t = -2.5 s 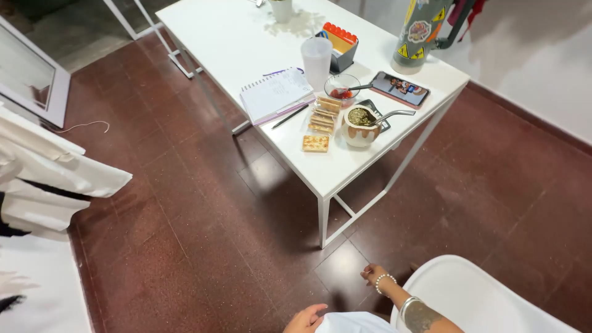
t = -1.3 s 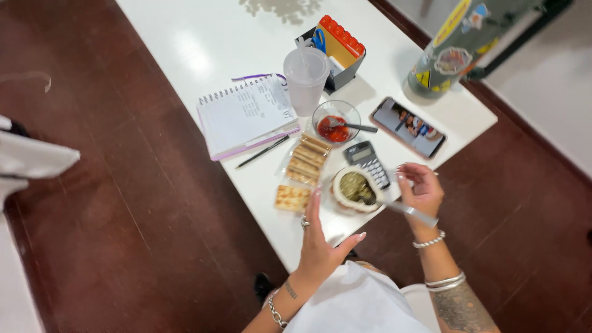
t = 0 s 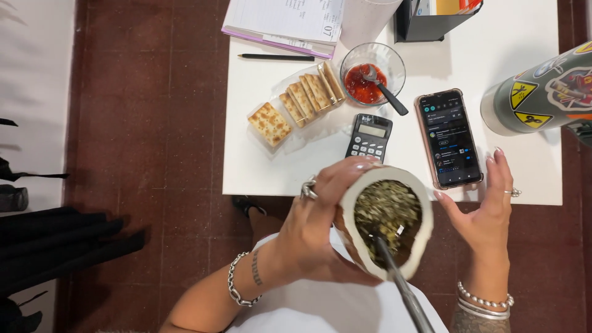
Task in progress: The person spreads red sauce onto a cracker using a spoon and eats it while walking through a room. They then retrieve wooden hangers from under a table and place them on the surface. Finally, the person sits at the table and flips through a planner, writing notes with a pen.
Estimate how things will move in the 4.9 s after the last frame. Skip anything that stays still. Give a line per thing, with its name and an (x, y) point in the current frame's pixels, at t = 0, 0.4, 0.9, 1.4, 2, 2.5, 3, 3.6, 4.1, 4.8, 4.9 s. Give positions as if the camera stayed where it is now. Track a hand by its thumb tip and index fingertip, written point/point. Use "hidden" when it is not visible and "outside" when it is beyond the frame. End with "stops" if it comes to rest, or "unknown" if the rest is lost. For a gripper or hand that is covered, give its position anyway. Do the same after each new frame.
mate gourd with metal straw: (384, 225) (423, 266) (446, 290) (440, 289) (358, 224) (327, 182) (333, 169) stops
smartphone in pink case: (449, 139) (449, 138) (445, 140) (438, 141) (437, 145) (424, 143) stops
black-handled spoon: (386, 92) (386, 92) (386, 92) (386, 92) (386, 92) (386, 92) (396, 76) (388, 97) (386, 100) (388, 91) (396, 87)
square cracker with red sauce: (269, 125) (269, 125) (269, 125) (269, 125) (269, 125) (269, 125) (269, 125) (269, 125) (271, 125) (281, 110) (279, 110)
left hand: (389, 279)/(359, 170) outside/(395, 212) outside/(416, 234) outside/(409, 232) (389, 269)/(338, 192) (354, 214)/(312, 156) (342, 211)/(307, 138) (272, 166)/(245, 149) (267, 135)/(250, 113) (299, 117)/(277, 92) (297, 115)/(277, 96)
right hand: (441, 193)/(490, 159) (438, 192)/(489, 162) (429, 191)/(489, 167) (428, 197)/(457, 183) (425, 193)/(472, 173) (410, 162)/(450, 138) (414, 88)/(412, 86) (415, 103)/(408, 104) (410, 95)/(410, 99) (418, 90)/(414, 93) (425, 87)/(422, 90)

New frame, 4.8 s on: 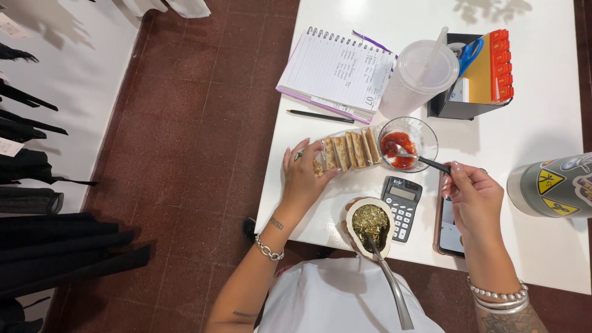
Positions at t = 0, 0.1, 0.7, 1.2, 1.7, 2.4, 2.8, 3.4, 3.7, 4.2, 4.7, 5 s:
black-handled spoon: (422, 159) (430, 156) (428, 166) (430, 166) (453, 153) (438, 168) (441, 181) (448, 194) (445, 190) (449, 186) (468, 186) (463, 172)
square cracker with red sauce: (319, 161) (317, 161) (294, 160) (295, 149) (341, 139) (398, 144) (399, 137) (396, 150) (396, 153) (393, 146) (390, 139) (399, 139)
clear packet of crackers: (351, 151) (351, 150) (338, 154) (337, 161) (345, 179) stops
left hand: (339, 172)/(322, 149) (337, 171)/(322, 152) (304, 160)/(297, 149) (282, 161)/(277, 159) (320, 152)/(309, 141) (380, 140)/(361, 118) (379, 136)/(362, 118) (390, 117)/(412, 138) (393, 127)/(420, 146) (375, 126)/(401, 123) (371, 131)/(389, 115) (397, 160)/(393, 121)
right hand: (454, 166)/(450, 168) (460, 164)/(457, 165) (452, 175)/(448, 171) (454, 164)/(449, 168) (487, 160)/(483, 158) (447, 188)/(444, 187) (443, 200)/(437, 196) (459, 206)/(457, 203) (461, 206)/(461, 203) (462, 206)/(468, 196) (483, 201)/(489, 193) (487, 182)/(480, 176)

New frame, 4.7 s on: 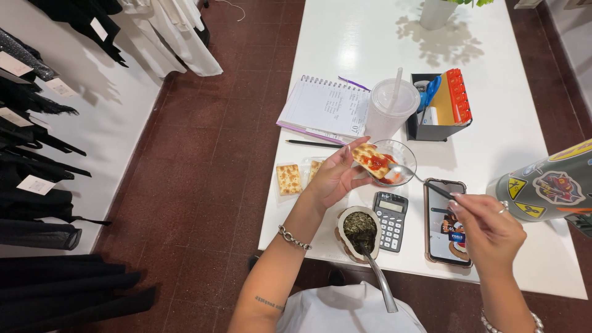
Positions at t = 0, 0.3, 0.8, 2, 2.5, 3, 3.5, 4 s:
black-handled spoon: (424, 182) (423, 175) (407, 180) (402, 187) (417, 182) (414, 181) (413, 183) (416, 186)
square cracker with red sauce: (373, 160) (381, 159) (385, 160) (382, 164) stops
left hand: (351, 150)/(367, 139) (375, 173)/(370, 143) (384, 181)/(376, 147) (377, 182)/(372, 147) (376, 183)/(372, 149) stops
right hand: (455, 206)/(458, 198) (457, 191)/(452, 186) (421, 205)/(427, 197) (425, 211)/(429, 201) (444, 204)/(448, 196) (440, 200)/(441, 191) (441, 199)/(440, 192) (447, 203)/(445, 196)

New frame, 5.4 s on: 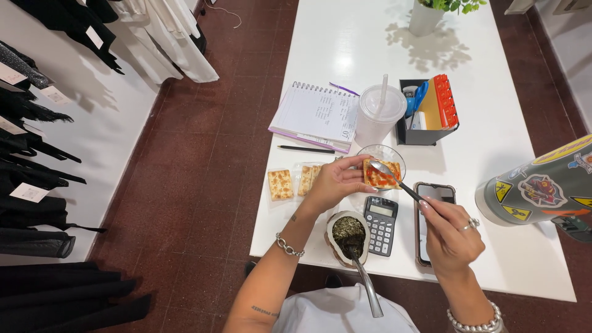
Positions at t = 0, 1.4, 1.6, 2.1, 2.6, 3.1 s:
black-handled spoon: (400, 183) (417, 186) (412, 192) (402, 195) (406, 178) (397, 178)
square cracker with red sauce: (382, 174) (373, 169) (368, 166) (365, 162) (370, 171) (371, 167)
left hand: (372, 190)/(371, 157) (363, 184)/(362, 156) (357, 179)/(354, 153) (359, 180)/(351, 150) (357, 189)/(356, 154) (364, 189)/(356, 155)
right hand: (427, 206)/(423, 205) (440, 212)/(442, 211) (436, 217)/(435, 216) (430, 216)/(430, 212) (435, 193)/(437, 188) (419, 197)/(419, 194)

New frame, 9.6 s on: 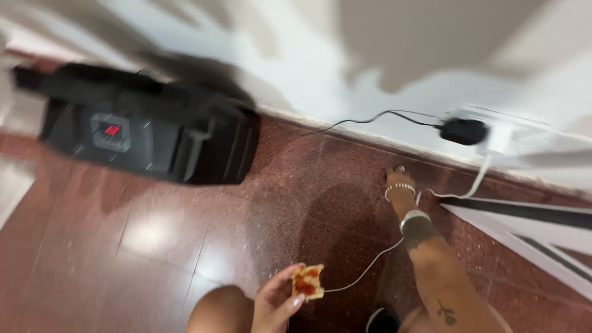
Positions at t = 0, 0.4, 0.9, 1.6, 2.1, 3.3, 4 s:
square cracker with red sauce: (308, 282) outside hidden hidden hidden hidden hidden
black power adapter: hidden (325, 236) outside hidden hidden hidden hidden
left hand: (302, 298)/(300, 267) outside unknown
right hand: (391, 189)/(388, 172) (319, 218)/(324, 214) unknown

